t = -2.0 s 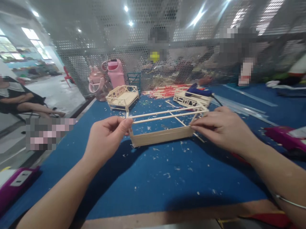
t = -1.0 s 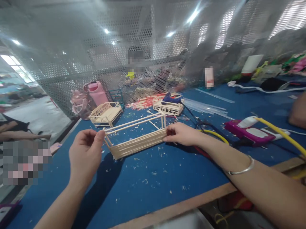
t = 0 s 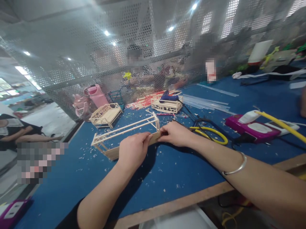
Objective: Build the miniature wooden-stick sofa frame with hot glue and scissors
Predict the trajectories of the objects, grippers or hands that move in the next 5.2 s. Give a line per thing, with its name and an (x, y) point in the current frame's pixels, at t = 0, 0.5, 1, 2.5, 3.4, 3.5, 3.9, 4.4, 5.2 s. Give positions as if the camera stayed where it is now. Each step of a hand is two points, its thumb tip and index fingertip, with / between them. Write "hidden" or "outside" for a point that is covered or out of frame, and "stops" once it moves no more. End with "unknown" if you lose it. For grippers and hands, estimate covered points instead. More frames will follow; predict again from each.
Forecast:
long wooden-stick sofa frame: (127, 137) (126, 134) (127, 132) (131, 134) (129, 147) (130, 147) (122, 143) (121, 147) (122, 140)
left hand: (149, 135)/(150, 136) (146, 135)/(145, 130) (139, 129)/(142, 129) (98, 138)/(106, 145) (105, 152)/(101, 151) (103, 150)/(98, 149) (141, 138)/(144, 140) (143, 142)/(146, 145) (134, 144)/(134, 149)
right hand: (158, 140)/(159, 141) (155, 138)/(160, 140) (155, 136)/(162, 139) (151, 136)/(162, 139) (149, 149)/(164, 153) (150, 149)/(163, 152) (149, 146)/(160, 150) (150, 149)/(161, 154) (157, 141)/(161, 140)

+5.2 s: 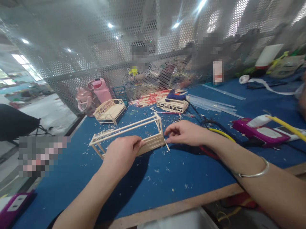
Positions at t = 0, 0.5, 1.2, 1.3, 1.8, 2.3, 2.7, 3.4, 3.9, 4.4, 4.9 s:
long wooden-stick sofa frame: (129, 137) (127, 141) (125, 137) (124, 136) (126, 135) (126, 136) (126, 137) (127, 138) (126, 138) (127, 137) (132, 120)
blue hot glue gun: (176, 96) (173, 95) (189, 84) (193, 81) (189, 132) (185, 132) (185, 133) (198, 128) (174, 97) (178, 101) (178, 101)
left hand: (142, 142)/(141, 147) (134, 148)/(136, 154) (133, 142)/(133, 147) (133, 141)/(133, 145) (138, 139)/(136, 145) (138, 139)/(136, 145) (138, 139)/(136, 145) (138, 141)/(139, 145) (137, 141)/(139, 146) (138, 140)/(138, 144) (140, 126)/(142, 130)
right hand: (166, 140)/(168, 139) (179, 95)/(182, 94) unknown

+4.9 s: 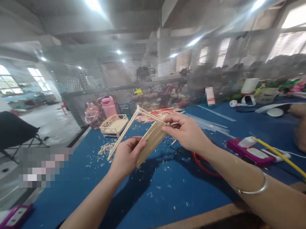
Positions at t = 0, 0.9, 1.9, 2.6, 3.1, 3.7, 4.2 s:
long wooden-stick sofa frame: (141, 135) (139, 138) (133, 140) (135, 145) (148, 141) (151, 142) (151, 142)
left hand: (148, 140)/(148, 143) (142, 137)/(141, 137) (140, 139)/(139, 138) (133, 133)/(136, 131) (140, 140)/(141, 135) (153, 159)/(154, 146) (152, 158)/(155, 146)
right hand: (162, 127)/(161, 125) (160, 161)/(164, 159) (141, 138)/(141, 131) (144, 143)/(144, 135) (155, 131)/(156, 129) (152, 142)/(156, 134) (152, 144)/(156, 133)

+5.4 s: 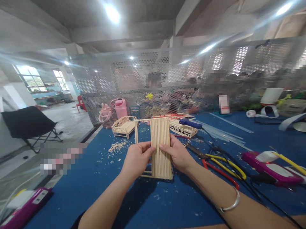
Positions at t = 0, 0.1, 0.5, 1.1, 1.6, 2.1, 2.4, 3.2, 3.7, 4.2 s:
long wooden-stick sofa frame: (155, 148) (155, 147) (154, 149) (152, 149) (154, 145) (147, 144) (142, 147) (151, 162) (153, 161) (153, 164)
thin loose wooden stick: hidden hidden hidden hidden hidden hidden (164, 152) (170, 143) (174, 146) (174, 146)
left hand: (155, 147)/(160, 144) (155, 148)/(160, 144) (154, 148)/(160, 149) (151, 140)/(155, 140) (149, 140)/(149, 133) (135, 138)/(135, 141) (137, 140)/(133, 143) (184, 191)/(170, 157) (171, 167)/(162, 148) (162, 153)/(153, 164)
right hand: (158, 144)/(159, 135) (157, 145)/(158, 135) (157, 145)/(158, 136) (156, 149)/(155, 137) (159, 145)/(159, 135) (162, 153)/(157, 140) (171, 157)/(172, 154) (171, 137)/(171, 144) (180, 156)/(178, 153) (174, 157)/(177, 162)

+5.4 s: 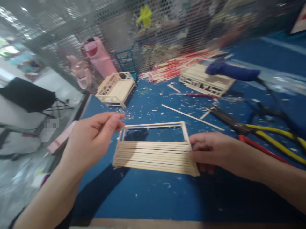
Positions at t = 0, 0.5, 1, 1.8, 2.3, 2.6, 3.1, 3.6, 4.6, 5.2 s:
long wooden-stick sofa frame: (154, 149) (155, 147) (159, 135) (145, 138) (141, 136) (140, 136) (140, 137) (137, 139) (138, 138) (148, 131)
left hand: (122, 119)/(126, 121) (115, 148)/(118, 139) (113, 146)/(117, 142) (114, 165)/(102, 154) (168, 140)/(167, 130) (164, 139)/(164, 135) (165, 142)/(165, 140) (174, 140)/(174, 134) (169, 138)/(169, 127) (81, 126)/(85, 114)

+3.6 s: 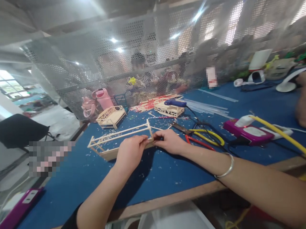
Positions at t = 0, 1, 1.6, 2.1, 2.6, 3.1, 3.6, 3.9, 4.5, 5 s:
long wooden-stick sofa frame: (123, 141) (123, 139) (131, 136) (128, 137) stops
left hand: (146, 140)/(148, 138) (143, 140)/(144, 134) (92, 128)/(95, 124) (142, 135)/(141, 134) (150, 134)/(150, 134) (146, 135)/(150, 132) (124, 131)/(130, 127) (152, 134)/(152, 131) (150, 132)/(153, 137) (147, 136)/(149, 126)
right hand: (154, 143)/(152, 145) (154, 142)/(153, 144) (153, 137)/(152, 138) stops

